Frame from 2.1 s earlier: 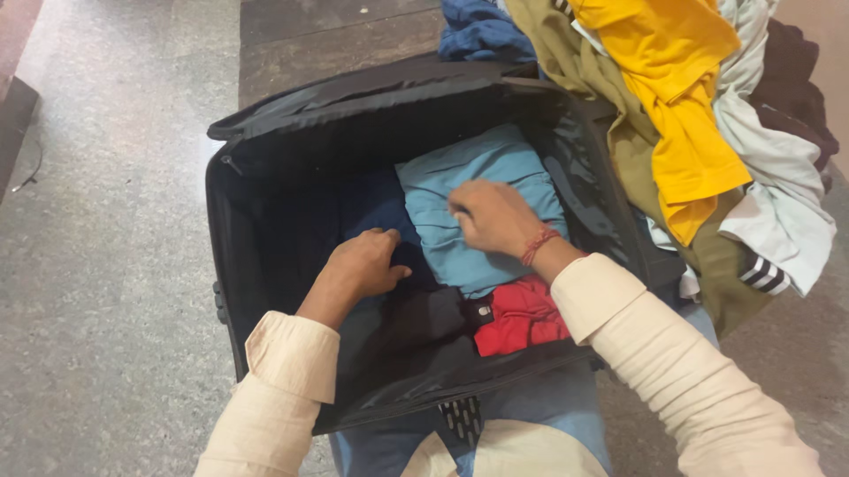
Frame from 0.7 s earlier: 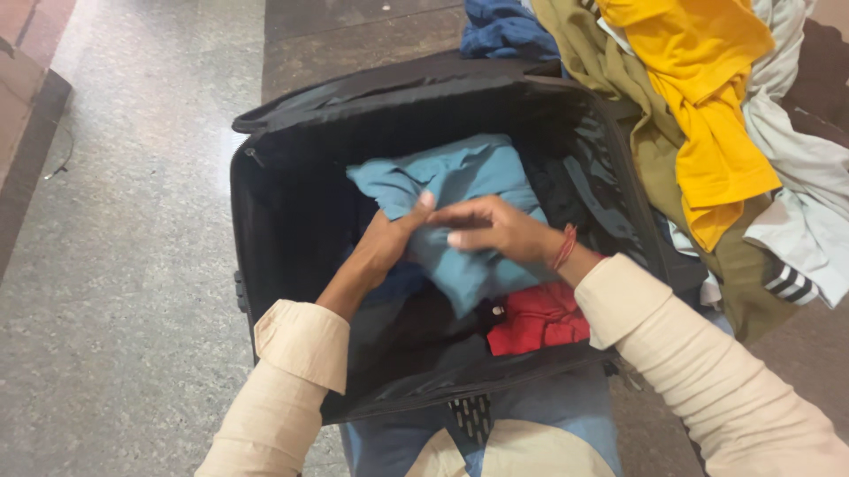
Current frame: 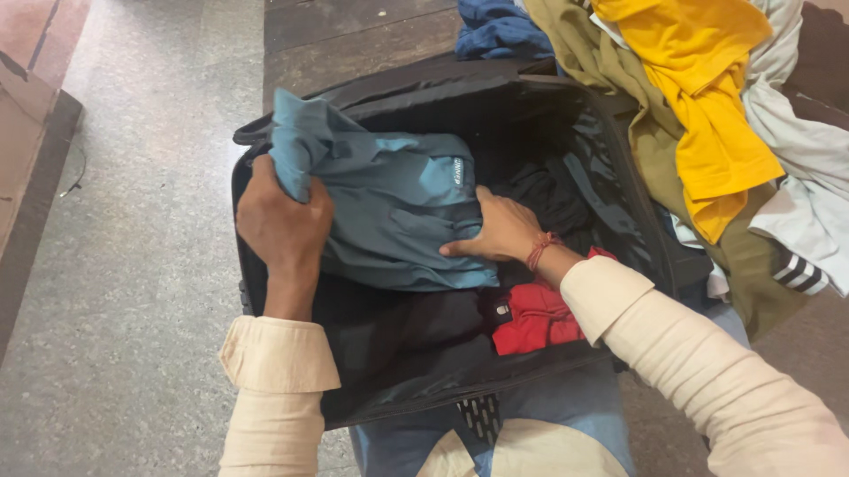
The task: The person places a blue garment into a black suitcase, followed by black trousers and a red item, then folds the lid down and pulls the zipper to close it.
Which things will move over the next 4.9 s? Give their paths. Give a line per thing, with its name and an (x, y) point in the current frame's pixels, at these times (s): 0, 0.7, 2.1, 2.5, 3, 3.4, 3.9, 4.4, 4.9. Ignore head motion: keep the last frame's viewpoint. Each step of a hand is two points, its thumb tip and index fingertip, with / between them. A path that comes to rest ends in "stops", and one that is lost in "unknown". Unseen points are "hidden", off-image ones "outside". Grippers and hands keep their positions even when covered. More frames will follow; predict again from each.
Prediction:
teal blue drawstring trousers: (385, 205) (428, 235) (423, 227) (442, 227) (444, 224) (452, 244) (439, 237) (450, 243) (467, 252)
left hand: (306, 175)/(287, 172) (320, 217)/(302, 206) (311, 199)/(317, 186) (329, 190)/(329, 189) (420, 260)/(409, 253) (429, 299)/(427, 293) (384, 283)/(332, 228) (425, 252)/(404, 215) (482, 330)/(449, 194)
right hand: (452, 250)/(482, 206) (489, 176)/(506, 167) (505, 171)/(504, 162) (589, 114)/(589, 110) (550, 136)/(561, 141) (464, 259)/(484, 235) (526, 271)/(513, 229) (498, 214)/(536, 134) (480, 203)/(481, 201)

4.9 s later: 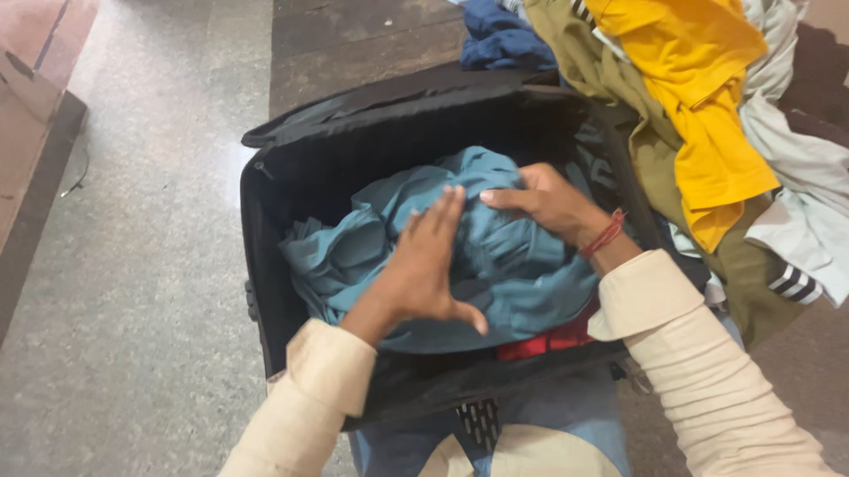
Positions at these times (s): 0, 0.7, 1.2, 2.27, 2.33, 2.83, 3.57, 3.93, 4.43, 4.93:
teal blue drawstring trousers: (471, 252) (439, 280) (525, 218) (459, 220) (457, 233) (477, 232) (426, 223) (430, 220) (464, 298) (443, 243)
left hand: (484, 328)/(455, 194) (402, 207)/(413, 186) (478, 322)/(456, 248) (479, 275)/(515, 291) (485, 265)/(498, 286) (493, 354)/(490, 338) (411, 202)/(355, 196) (365, 179)/(354, 148) (366, 194)/(379, 193) (351, 194)/(318, 155)
right hand: (485, 204)/(486, 203) (476, 297)/(441, 224) (577, 155)/(568, 147) (416, 72)/(454, 23) (405, 90)/(443, 40) (480, 172)/(489, 161) (449, 130)/(473, 69) (458, 149)/(467, 147) (467, 212)/(440, 216) (542, 152)/(516, 148)

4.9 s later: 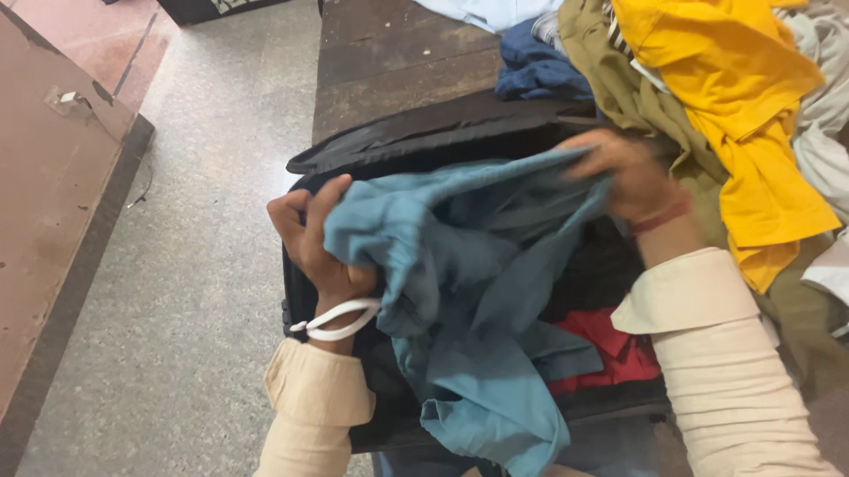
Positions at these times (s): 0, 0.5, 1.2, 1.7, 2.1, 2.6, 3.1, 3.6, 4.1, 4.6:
teal blue drawstring trousers: (471, 272) (480, 237) (454, 241) (472, 209) (464, 207) (461, 191) (460, 200) (467, 192) (448, 210) (482, 219)
left hand: (381, 224)/(350, 183) (337, 146)/(300, 119) (381, 195)/(372, 193) (426, 231)/(386, 237) (422, 222)/(421, 216) (435, 272)/(419, 229) (453, 258)/(450, 229) (469, 245)/(469, 205) (396, 192)/(376, 162) (490, 337)/(490, 309)
right hand: (577, 181)/(549, 175) (673, 63)/(630, 36) (528, 143)/(539, 148) (542, 152)/(568, 168) (514, 251)/(540, 217) (509, 241)/(517, 217) (510, 223)/(516, 221) (492, 227)/(474, 230) (483, 364)/(476, 347) (515, 209)/(559, 208)

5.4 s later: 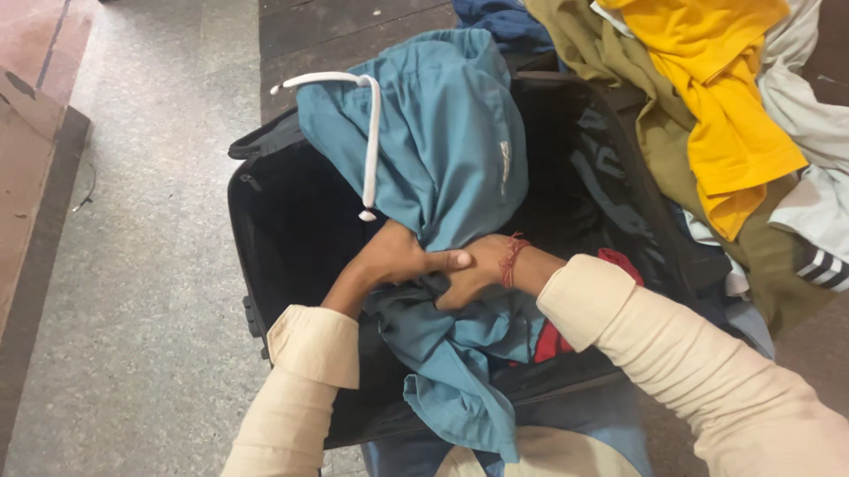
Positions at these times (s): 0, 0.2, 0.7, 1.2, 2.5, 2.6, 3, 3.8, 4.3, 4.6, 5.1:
teal blue drawstring trousers: (431, 205) (444, 215) (413, 262) (470, 200) (436, 184) (420, 177) (413, 197) (747, 26) (771, 70) (783, 72) (811, 92)
left hand: (461, 266)/(432, 197) (434, 286)/(420, 239) (395, 198)/(402, 172) (456, 270)/(407, 158) (401, 205)/(403, 183) (389, 198)/(393, 179) (373, 188)/(381, 172) (411, 195)/(402, 187) (439, 232)/(424, 217) (447, 251)/(433, 234) (444, 255)/(431, 236)
right hand: (445, 307)/(464, 293) (441, 301)/(445, 283) (424, 273)/(398, 164) (477, 138)/(483, 98) (462, 126)/(445, 102) (460, 143)/(447, 121) (452, 191)/(432, 195) (652, 86)/(686, 22) (692, 126)/(727, 83) (728, 139)/(777, 86) (642, 113)/(724, 43)

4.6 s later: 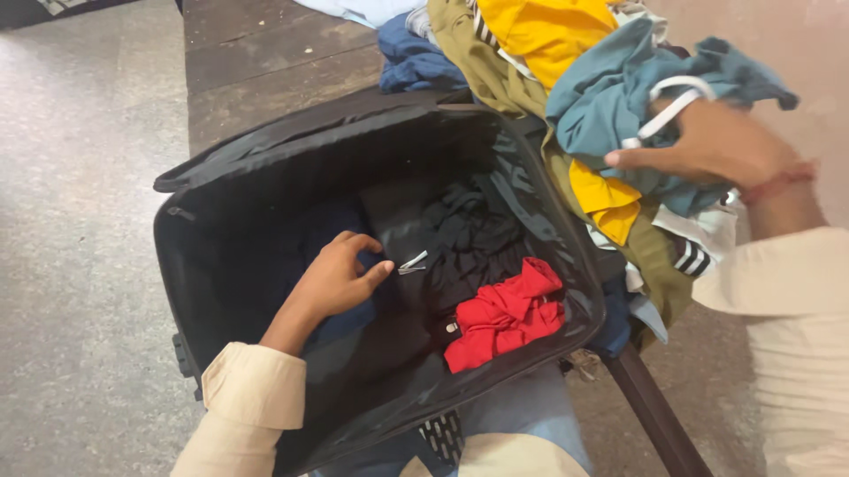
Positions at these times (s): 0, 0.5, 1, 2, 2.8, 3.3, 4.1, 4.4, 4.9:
teal blue drawstring trousers: (643, 106) (668, 122) (626, 126) stops
black drawstring trousers: (471, 238) (471, 238) (471, 238) (471, 238) (461, 254) (417, 238) (415, 233) (389, 206) (406, 217)
left hand: (390, 267)/(377, 252) (388, 272)/(376, 254) (389, 276)/(378, 257) (366, 277)/(349, 247) (364, 281)/(340, 239) (403, 254)/(386, 238) (408, 273)/(385, 238) (388, 242)/(385, 221) (358, 226)/(330, 184)
right hand: (619, 160)/(653, 116) (554, 138)/(612, 82) (580, 149)/(646, 87) (427, 261)/(418, 227) (460, 225)/(453, 216) (414, 196)/(414, 186) (439, 211)/(430, 192) (432, 187)/(426, 162) (465, 177)/(465, 145)

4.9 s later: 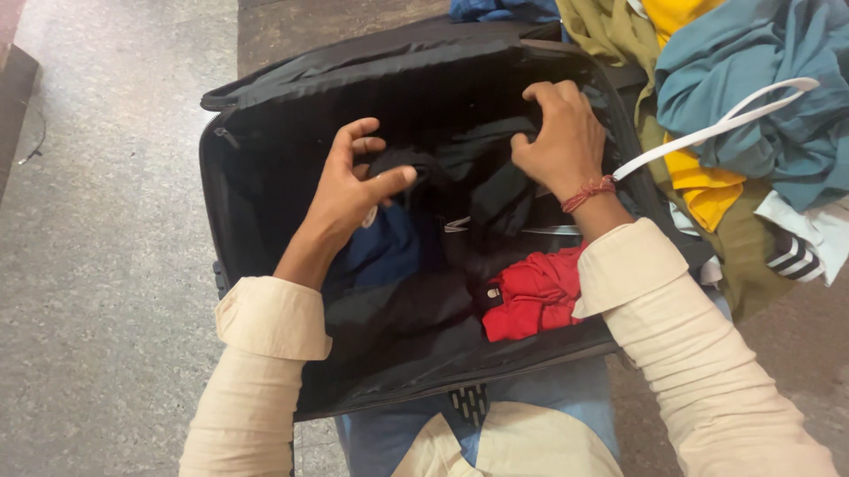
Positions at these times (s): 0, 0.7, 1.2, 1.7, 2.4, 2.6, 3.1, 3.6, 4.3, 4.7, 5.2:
black drawstring trousers: (464, 172) (400, 191) (435, 183) (428, 154) (399, 182) (380, 191) (380, 94) (357, 74) (332, 123) (374, 117) (367, 151)
left hand: (403, 178)/(376, 130) (335, 140)/(366, 148) (396, 185)/(389, 183) (296, 106)/(333, 100) (374, 142)/(375, 117) (293, 114)/(277, 85) (268, 108)/(194, 66) (257, 126)/(174, 101) (265, 141)/(169, 115) (332, 155)/(256, 118) (335, 137)/(243, 88)
right hand: (523, 136)/(529, 99) (443, 173)/(446, 164) (475, 145)/(469, 127) (538, 89)/(516, 86) (421, 255)/(417, 200) (428, 280)/(423, 260) (517, 111)/(516, 93) (532, 106)/(526, 79) (467, 164)/(466, 152) (457, 203)/(464, 112) (455, 265)/(456, 232)

